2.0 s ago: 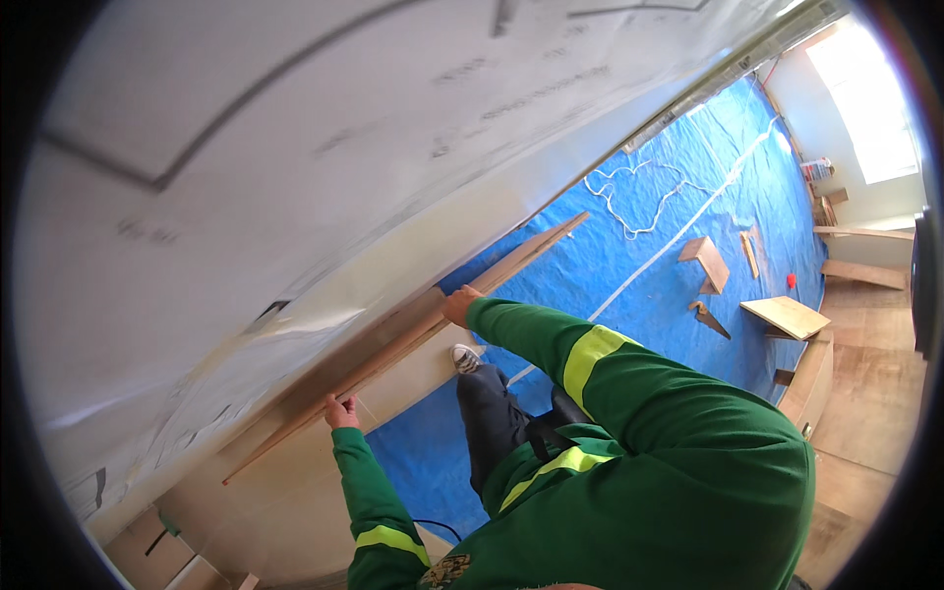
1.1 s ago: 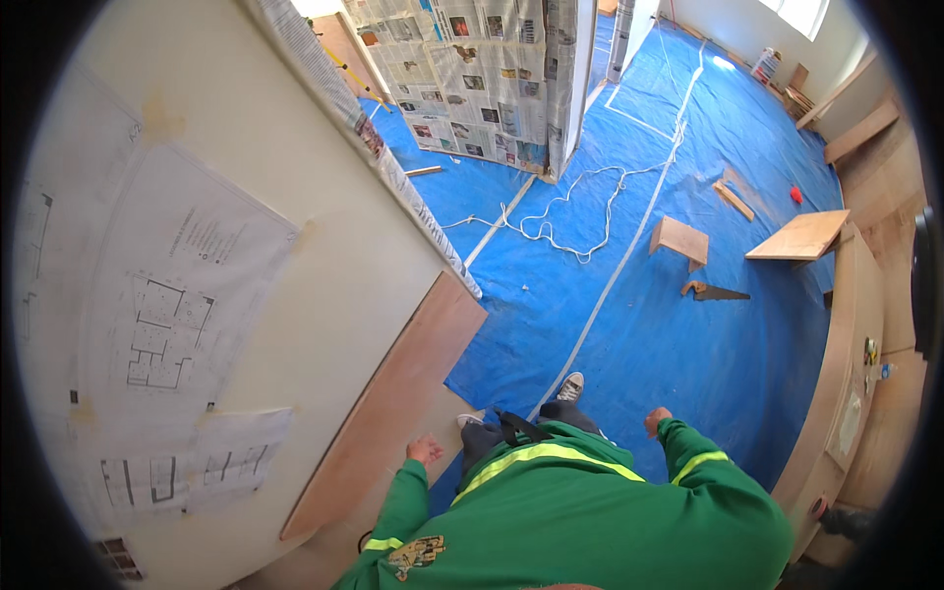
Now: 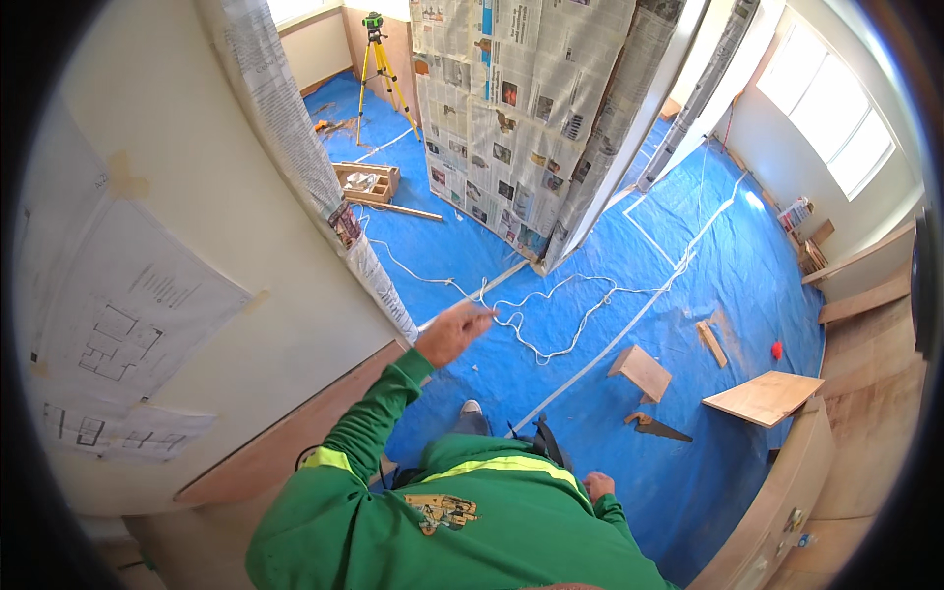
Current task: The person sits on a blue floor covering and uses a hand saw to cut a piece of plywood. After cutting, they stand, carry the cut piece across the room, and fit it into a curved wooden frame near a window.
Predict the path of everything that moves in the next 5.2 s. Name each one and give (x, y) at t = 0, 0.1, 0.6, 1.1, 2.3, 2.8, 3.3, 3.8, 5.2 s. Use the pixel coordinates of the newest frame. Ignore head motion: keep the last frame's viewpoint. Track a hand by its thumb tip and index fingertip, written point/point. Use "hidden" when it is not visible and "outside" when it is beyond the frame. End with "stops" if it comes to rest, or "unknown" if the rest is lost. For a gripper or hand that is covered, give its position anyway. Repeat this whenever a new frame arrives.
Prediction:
left hand: (483, 330)/(487, 314) (485, 293)/(494, 274) unknown
right hand: (584, 477)/(583, 470) (586, 464)/(584, 460) (594, 437)/(591, 437) (592, 433)/(589, 433) (582, 460)/(581, 460) (578, 454)/(576, 454) (582, 454)/(579, 454) (589, 469)/(586, 469) (629, 503)/(623, 503)

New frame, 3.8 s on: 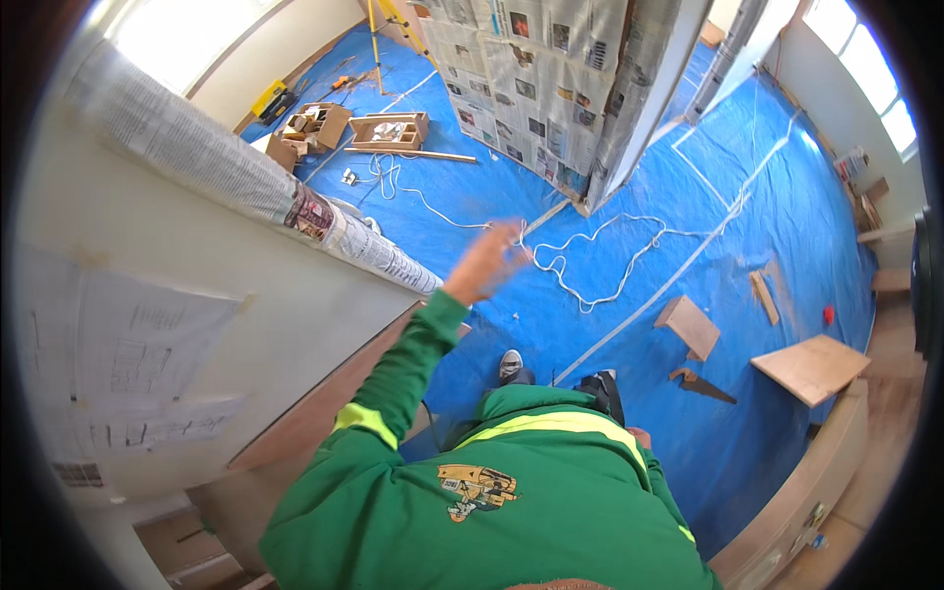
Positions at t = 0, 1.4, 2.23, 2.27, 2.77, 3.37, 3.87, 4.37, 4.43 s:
hand saw with wooden handle: (702, 386) (702, 386) (702, 386) (702, 386) (698, 390) (696, 382) (537, 454) (519, 468) (521, 465)
left hand: (515, 263)/(510, 238) (650, 355)/(642, 349) (682, 371)/(669, 369) (681, 373)/(668, 368) (664, 376)/(662, 369) (682, 406)/(671, 403) (523, 466)/(536, 469) (497, 461)/(501, 459) (502, 457)/(507, 454)
right hand: (623, 432)/(621, 432) (660, 472)/(655, 470) (774, 443)/(770, 444) (777, 440)/(773, 442) (745, 447)/(752, 445) (740, 445)/(743, 441) (716, 436)/(716, 436) (686, 377)/(684, 376) (686, 379)/(683, 377)

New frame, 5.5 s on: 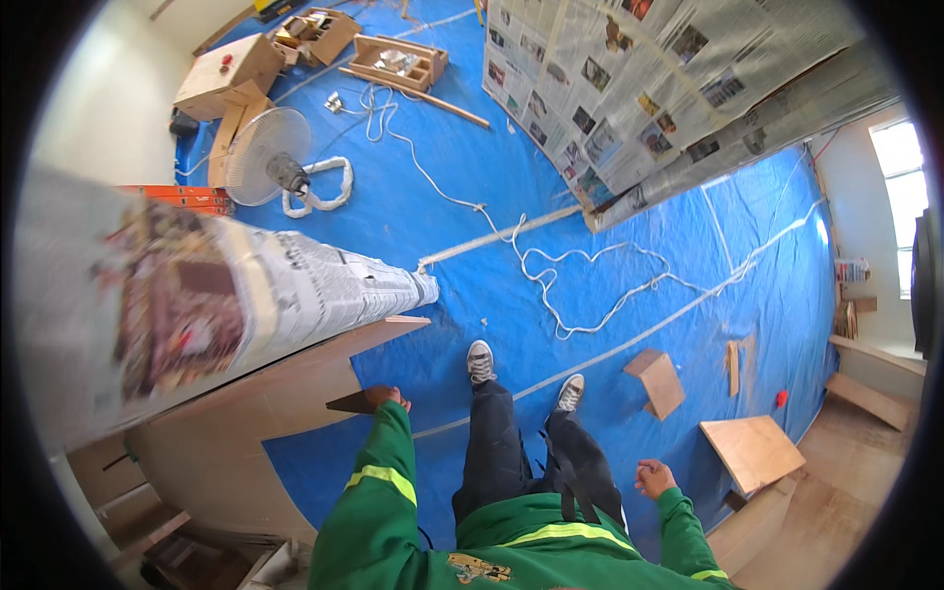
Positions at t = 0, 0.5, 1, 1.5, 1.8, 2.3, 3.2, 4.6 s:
hand saw with wooden handle: (354, 401) (364, 355) (416, 373) stops
light rectangular plywood board: (752, 450) (752, 450) (752, 450) (752, 450) (752, 450) (752, 450) (754, 449) (734, 397)
left hand: (392, 386)/(392, 386) (387, 339)/(388, 339) (452, 359)/(446, 354) (545, 391)/(535, 383) (592, 388)/(580, 385) (666, 368)/(655, 369) (704, 448)/(693, 446) (716, 373)/(698, 378)
right hand: (638, 470)/(638, 464) (623, 517)/(623, 516) (610, 515)/(607, 510) (633, 535)/(630, 533) (659, 535)/(653, 534) (736, 508)/(728, 519) (743, 473)/(740, 476) (719, 404)/(724, 399)

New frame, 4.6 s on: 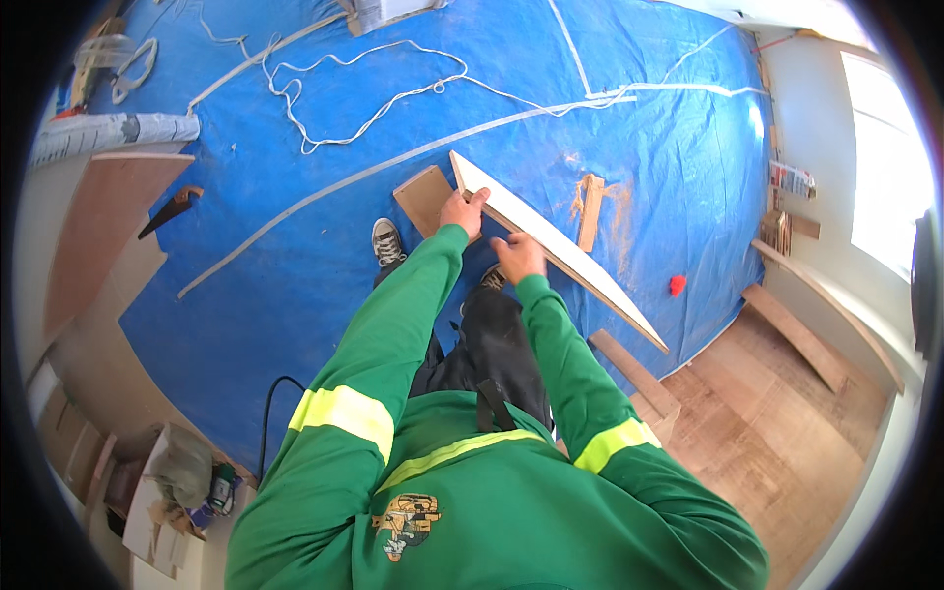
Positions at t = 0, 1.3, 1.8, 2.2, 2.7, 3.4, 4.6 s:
light rectangular plywood board: (558, 248) (554, 220) (501, 165) (369, 9) outside outside hidden
small wooden stool: (423, 199) (406, 216) (269, 291) (222, 241) (134, 90) (118, 35) hidden
left hand: (485, 190)/(467, 200) (412, 231)/(398, 231) (284, 308)/(268, 309) (223, 255)/(214, 248) (120, 100)/(120, 99) unknown
right hand: (491, 241)/(512, 237) (580, 240)/(586, 232) (618, 246)/(623, 234) (460, 88)/(465, 75) outside unknown

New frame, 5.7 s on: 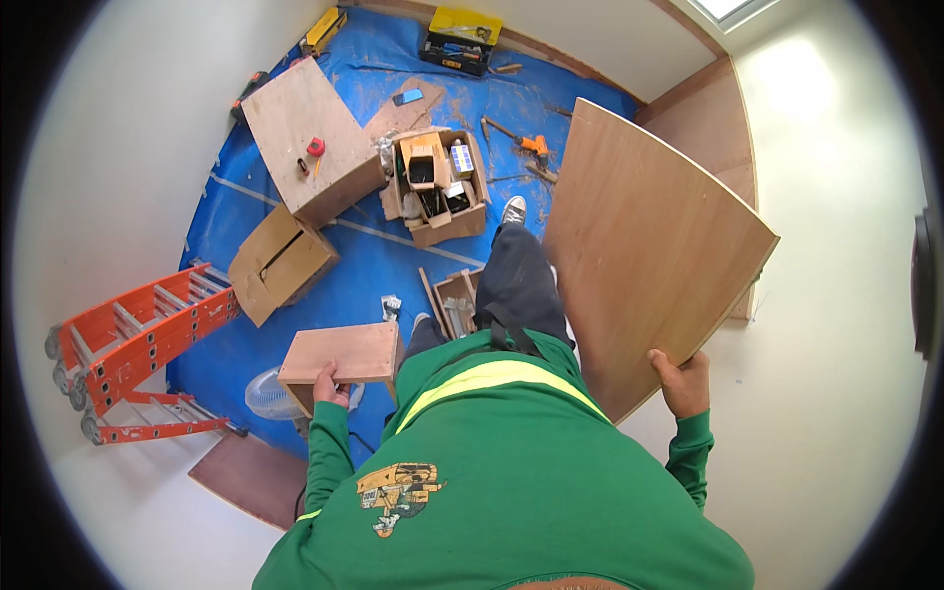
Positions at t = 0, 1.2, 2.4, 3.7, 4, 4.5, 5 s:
light rectangular plywood board: (649, 251) (645, 117) outside outside outside outside outside
small wooden stool: (342, 358) (463, 109) (457, 68) (552, 45) (546, 48) (524, 81) (505, 102)
left hand: (331, 359)/(329, 359) (378, 186)/(370, 193) (457, 164)/(444, 177) (559, 121)/(544, 133) (558, 113)/(547, 130) (539, 130)/(535, 147) (533, 135)/(529, 144)
right hand: (656, 355)/(656, 356) (661, 161)/(662, 169) outside/(609, 1) outside outside outside outside

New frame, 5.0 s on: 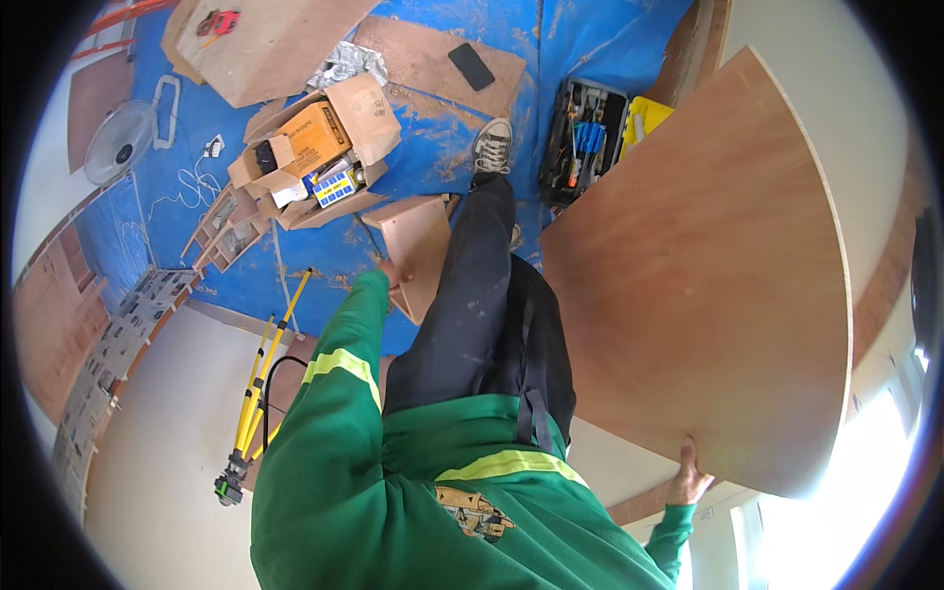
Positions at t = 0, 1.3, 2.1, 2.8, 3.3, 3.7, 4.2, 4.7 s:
light rectangular plywood board: (708, 288) (692, 321) (731, 294) (736, 319) (694, 417) (638, 468) (653, 425) (675, 485)
small wooden stool: (415, 251) (436, 147) (492, 217) (492, 217) hidden hidden hidden hidden
left hand: (409, 276)/(405, 268) (385, 131)/(385, 143) (480, 138)/(465, 123) (826, 288)/(811, 245) (759, 393)/(758, 357) (753, 437)/(735, 369) (799, 355)/(766, 318) (758, 447)/(759, 401)
right hand: (688, 443)/(692, 434) (739, 486)/(743, 483) (702, 409)/(707, 393) (679, 388)/(681, 376) (617, 465)/(630, 453) (599, 515)/(630, 501) (620, 495)/(656, 479) (637, 525)/(651, 526)

